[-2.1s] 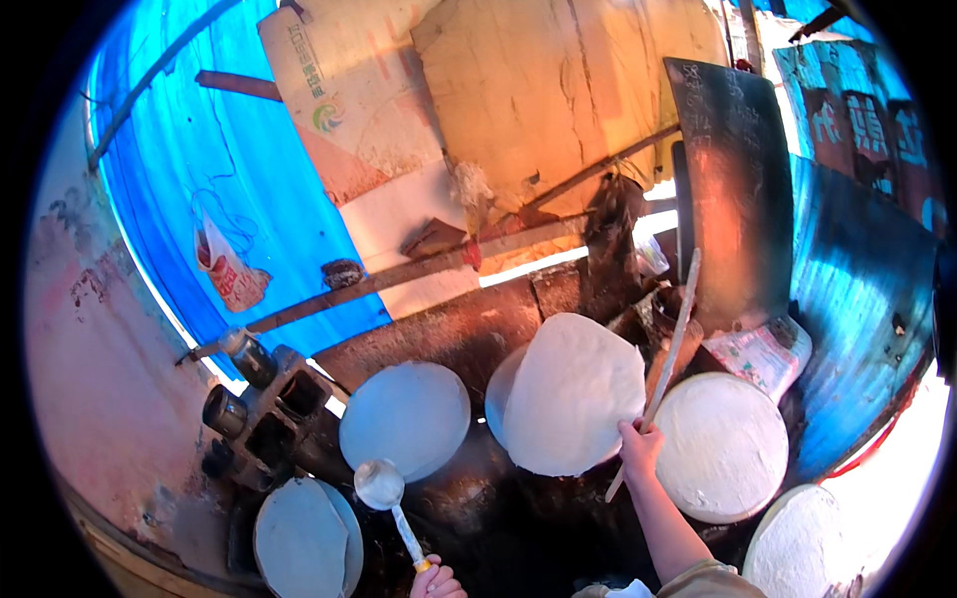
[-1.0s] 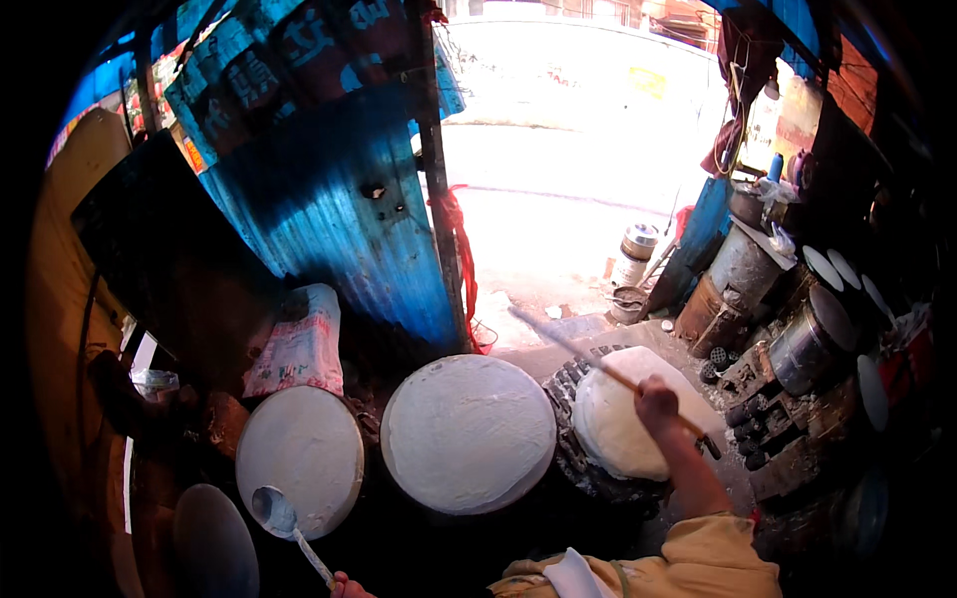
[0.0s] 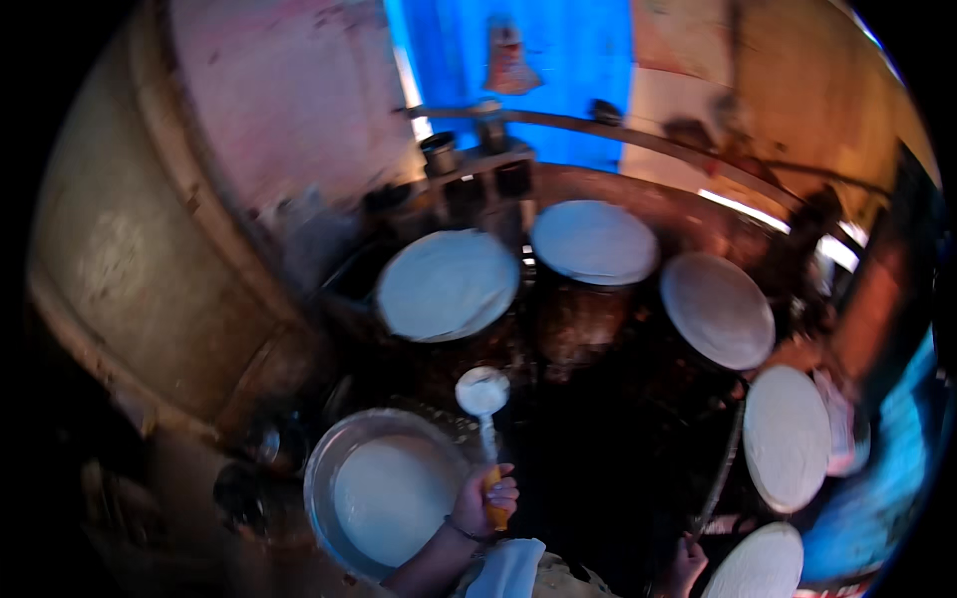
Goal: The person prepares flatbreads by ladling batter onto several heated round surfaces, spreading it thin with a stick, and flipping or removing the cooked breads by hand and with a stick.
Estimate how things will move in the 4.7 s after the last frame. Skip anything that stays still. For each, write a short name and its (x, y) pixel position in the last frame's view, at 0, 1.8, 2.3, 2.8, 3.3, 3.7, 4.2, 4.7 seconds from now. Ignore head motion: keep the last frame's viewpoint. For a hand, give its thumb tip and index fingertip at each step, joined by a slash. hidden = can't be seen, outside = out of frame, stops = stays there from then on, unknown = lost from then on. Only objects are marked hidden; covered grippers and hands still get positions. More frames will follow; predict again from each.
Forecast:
metal ladle with yellow handle: (487, 434) (290, 488) (367, 430) (685, 272) (745, 317) (729, 284) (696, 265) (634, 265)
long flat wooden spreading stick: (724, 466) (328, 427) (424, 417) (699, 311) (736, 377) (730, 369) (722, 336) (725, 328)
left hand: (493, 467)/(510, 474) (311, 531)/(314, 520) (385, 490)/(387, 482) (672, 323)/(671, 320) (726, 336)/(730, 327) (712, 307)/(715, 299) (686, 284)/(685, 282) (616, 299)/(619, 294)
right hand: (682, 544)/(681, 538) (426, 487)/(412, 465) (488, 459)/(478, 441) (685, 384)/(695, 371) (717, 402)/(723, 403) (727, 365)/(727, 366) (715, 345)/(714, 348) (726, 344)/(726, 346)

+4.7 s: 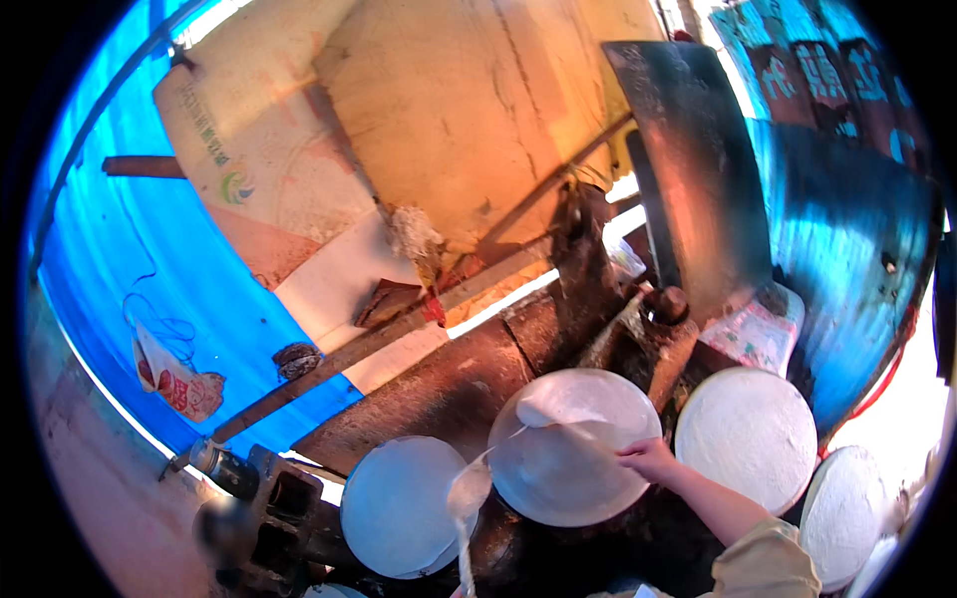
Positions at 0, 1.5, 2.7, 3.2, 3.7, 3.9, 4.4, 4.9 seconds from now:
metal ladle with yellow handle: (462, 538) (411, 560) (435, 554) outside outside outside outside outside
long flat wooden spreading stick: (601, 446) (609, 456) (591, 485) (589, 487) (586, 530) (612, 518) (620, 528) (632, 510)
left hand: (481, 595)/(478, 577) outside outside/(470, 589) outside outside outside outside outside
right hand: (617, 459)/(617, 457) (658, 450)/(653, 452) (644, 473)/(640, 473) (630, 495)/(623, 490) (583, 544)/(590, 554) (600, 533)/(600, 543) (629, 535)/(630, 538) (665, 537)/(664, 528)

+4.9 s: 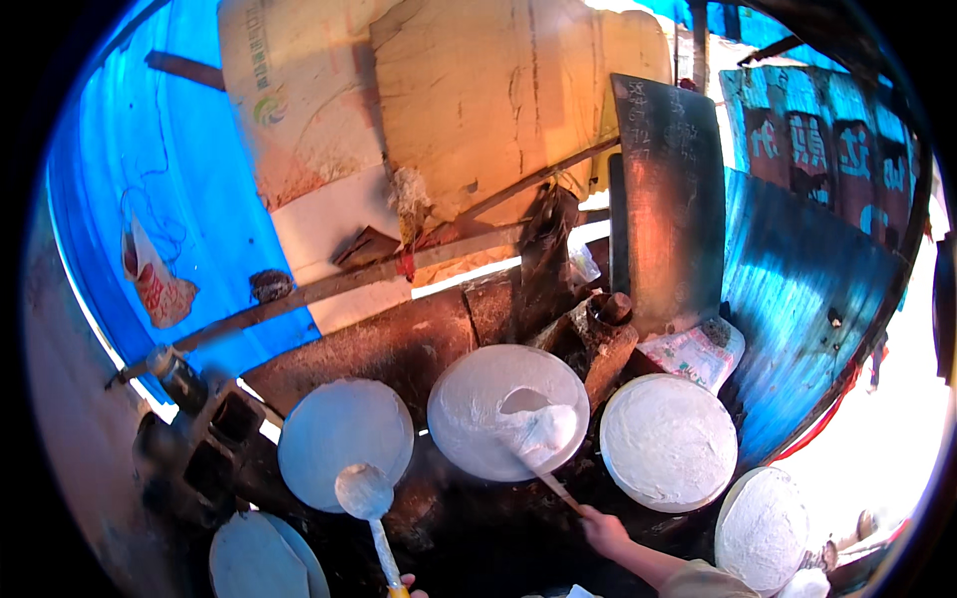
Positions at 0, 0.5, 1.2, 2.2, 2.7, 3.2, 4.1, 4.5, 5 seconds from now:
metal ladle with yellow handle: (378, 535) (411, 532) (428, 530) (493, 464) (440, 444) (411, 555) outside hidden outside
long flat wooden spreading stick: (553, 483) (568, 459) (574, 428) (514, 469) (543, 408) (580, 408) (508, 501) (498, 415) (334, 553)
thin round cooked flatbread: (259, 561) (259, 561) (259, 561) (259, 561) (259, 561) (259, 561) (259, 561) (259, 561) (267, 581)
left hand: outside/(410, 578) outside/(436, 574) outside/(454, 572) (531, 480)/(528, 484) (459, 480)/(461, 485) outside/(442, 592) outside unknown
right hand: (583, 513)/(582, 505) (565, 461)/(567, 450) (567, 444)/(564, 444) (539, 496)/(533, 494) (552, 456)/(550, 441) (576, 428)/(577, 424) (522, 522)/(521, 513) (500, 434)/(505, 425) (316, 557)/(326, 558)

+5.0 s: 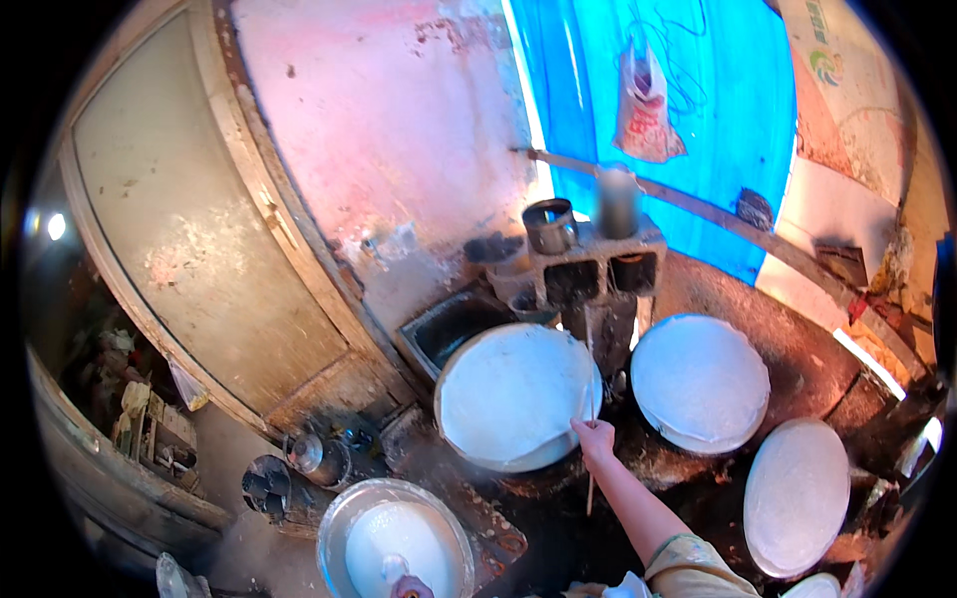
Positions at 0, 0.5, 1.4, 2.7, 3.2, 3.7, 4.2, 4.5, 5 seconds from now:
metal ladle with yellow handle: (398, 573) (382, 574) hidden hidden (415, 564) outside (337, 587) (277, 557) (334, 538)
long flat wooden spreading stick: (589, 434) (580, 374) hidden hidden outside outside (387, 584) (340, 558) (390, 533)
thin round cooked flatbread: (516, 393) (498, 406) hidden hidden hidden hidden hidden hidden hidden
left hand: (400, 567)/(404, 566) (387, 561)/(391, 565) outside outside (413, 593)/(410, 591) outside outside outside/(297, 595) (335, 578)/(346, 570)
right hand: (575, 422)/(579, 429) (552, 420)/(554, 432) unknown

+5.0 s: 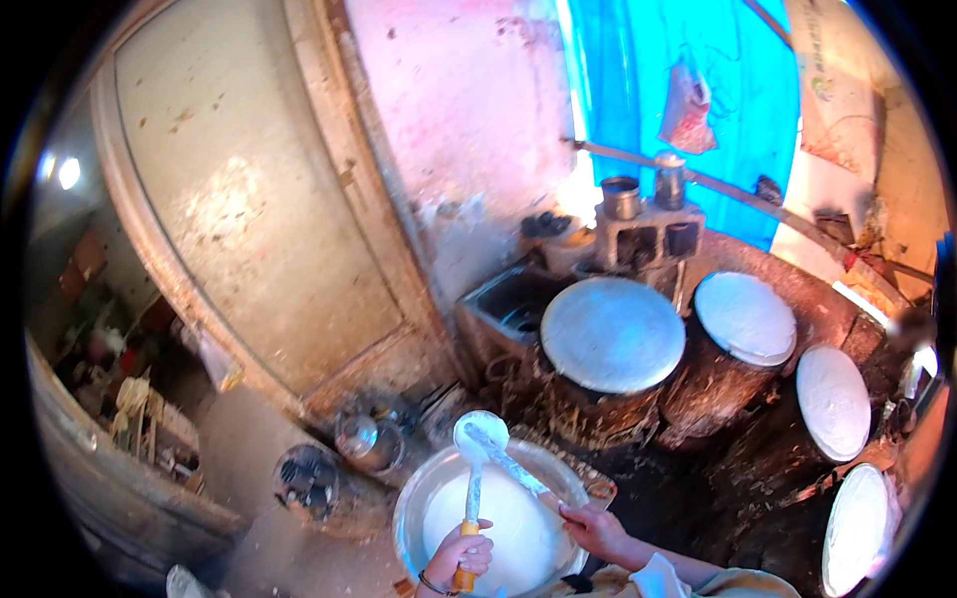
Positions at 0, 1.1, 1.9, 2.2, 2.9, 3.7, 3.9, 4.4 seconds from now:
metal ladle with yellow handle: (474, 490) (617, 305) (550, 348) (529, 378) (495, 403) (500, 396) (509, 387) (519, 409)
long flat wooden spreading stick: (523, 477) (650, 364) (624, 337) (631, 333) (629, 342) (638, 322) (616, 351) (648, 365)
left hand: (480, 540)/(491, 526) (609, 343)/(607, 327) (564, 396)/(551, 377) (549, 443)/(545, 432) (549, 473)/(528, 457) (560, 459)/(539, 437) (566, 461)/(541, 435) (554, 464)/(542, 446)
right hand: (567, 525)/(563, 511) (652, 374)/(650, 372) (633, 349)/(631, 349) (641, 335)/(642, 337) (666, 346)/(662, 346) (660, 330)/(656, 329) (657, 343)/(652, 343) (691, 353)/(686, 358)

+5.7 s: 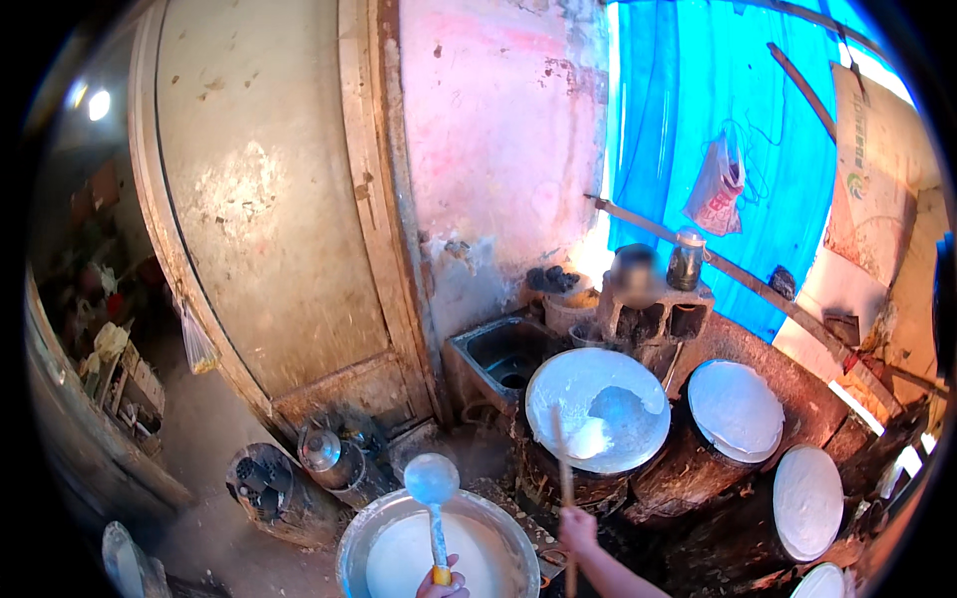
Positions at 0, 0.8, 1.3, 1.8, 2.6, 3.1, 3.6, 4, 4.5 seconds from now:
metal ladle with yellow handle: (437, 528) (470, 520) (488, 517) (512, 517) (565, 441) (575, 462) (546, 431) (543, 438) (470, 485)
long flat wooden spreading stick: (567, 490) (618, 499) (640, 474) (615, 472) (621, 454) (598, 477) (604, 412) (634, 419) (609, 468)
left hand: (449, 587)/(451, 562) (481, 573)/(488, 553) (500, 576)/(503, 553) (520, 572)/(524, 555) (555, 506)/(563, 480) (606, 490)/(592, 485) (562, 468)/(567, 460) (545, 486)/(558, 474) (473, 535)/(492, 517)
right hand: (564, 510)/(560, 515) (633, 525)/(631, 519) (638, 466)/(639, 458) (616, 477)/(613, 475) (644, 483)/(644, 488) (614, 492)/(612, 497) (612, 481)/(611, 470) (650, 446)/(648, 437) (623, 476)/(613, 460)

